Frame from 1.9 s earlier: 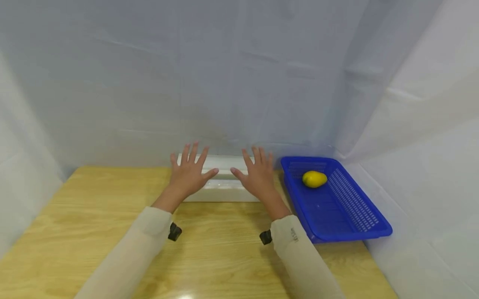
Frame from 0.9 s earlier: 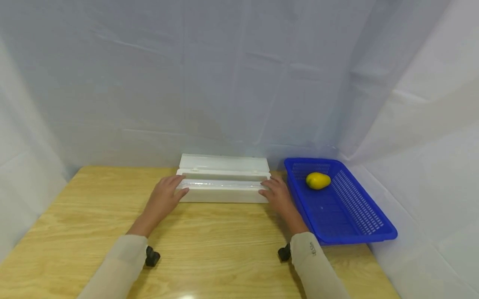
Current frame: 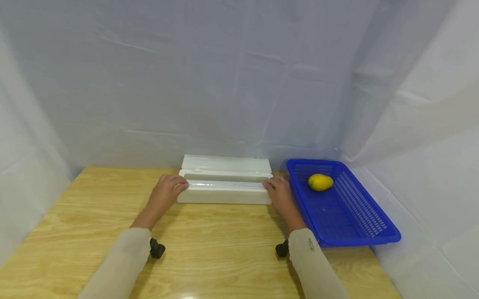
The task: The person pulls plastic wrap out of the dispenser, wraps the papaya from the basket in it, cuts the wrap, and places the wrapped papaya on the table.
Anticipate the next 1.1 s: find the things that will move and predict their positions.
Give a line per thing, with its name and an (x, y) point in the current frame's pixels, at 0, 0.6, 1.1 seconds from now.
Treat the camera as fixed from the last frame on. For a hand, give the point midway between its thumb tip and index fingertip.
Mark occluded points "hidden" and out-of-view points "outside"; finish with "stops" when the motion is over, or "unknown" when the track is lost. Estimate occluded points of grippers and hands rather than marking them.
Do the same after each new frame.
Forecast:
left hand: (184, 183) (184, 172) (184, 168)
right hand: (257, 182) (258, 175) (258, 172)

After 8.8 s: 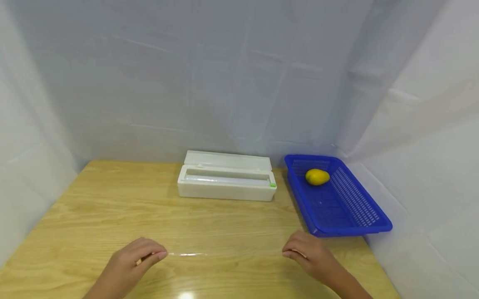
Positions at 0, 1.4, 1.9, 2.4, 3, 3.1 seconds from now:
left hand: (163, 251) (172, 269) (173, 263) (171, 263) (172, 267) (172, 267)
right hand: (276, 250) (266, 264) (266, 260) (265, 258) (270, 251) (273, 244)

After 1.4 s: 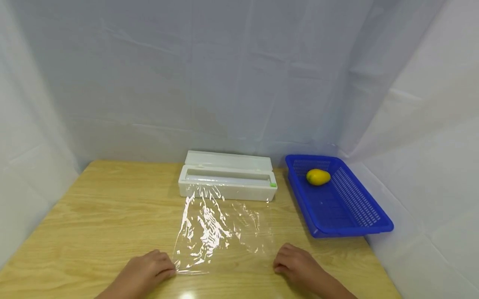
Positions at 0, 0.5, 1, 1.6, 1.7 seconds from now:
right hand: (267, 264) (266, 260) (266, 258) (270, 251) (273, 244)

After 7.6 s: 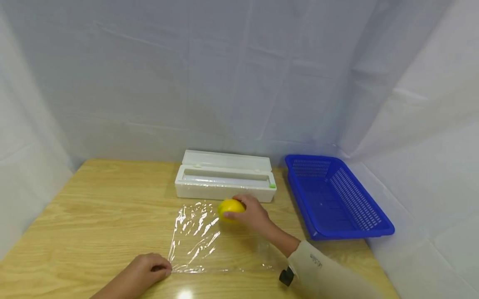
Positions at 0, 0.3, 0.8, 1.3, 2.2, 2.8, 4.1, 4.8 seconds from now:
clear plastic wrap sheet: hidden (221, 234) (221, 235) (221, 236) (222, 237) (222, 236) (223, 214) (224, 209)

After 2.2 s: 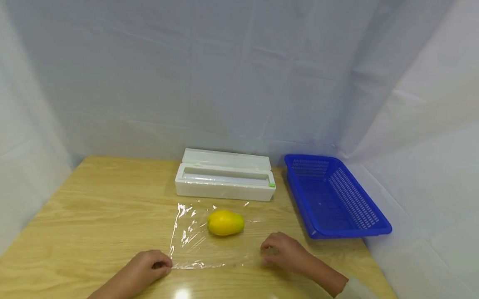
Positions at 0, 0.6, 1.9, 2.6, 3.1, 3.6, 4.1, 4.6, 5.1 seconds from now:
yellow papaya: (226, 223) (226, 223) (226, 223) (227, 213) (228, 209) (228, 206) stops
clear plastic wrap sheet: (222, 235) (222, 234) (223, 212) (224, 207) (224, 204) stops
left hand: (169, 267) (169, 265) (173, 210) (177, 191) (180, 188) (180, 190) stops
right hand: (254, 252) (262, 258) (262, 210) (259, 200) (258, 197) (259, 195) (256, 199) stops

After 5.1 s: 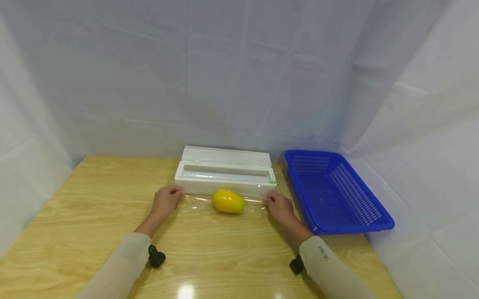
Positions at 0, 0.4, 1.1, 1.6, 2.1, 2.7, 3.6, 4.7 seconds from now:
left hand: (180, 190) (179, 187) (176, 186) (186, 191) (217, 202) (218, 197) stops
right hand: (258, 198) (258, 198) (257, 199) (260, 194) (230, 204) (224, 201) (226, 196) (253, 182)

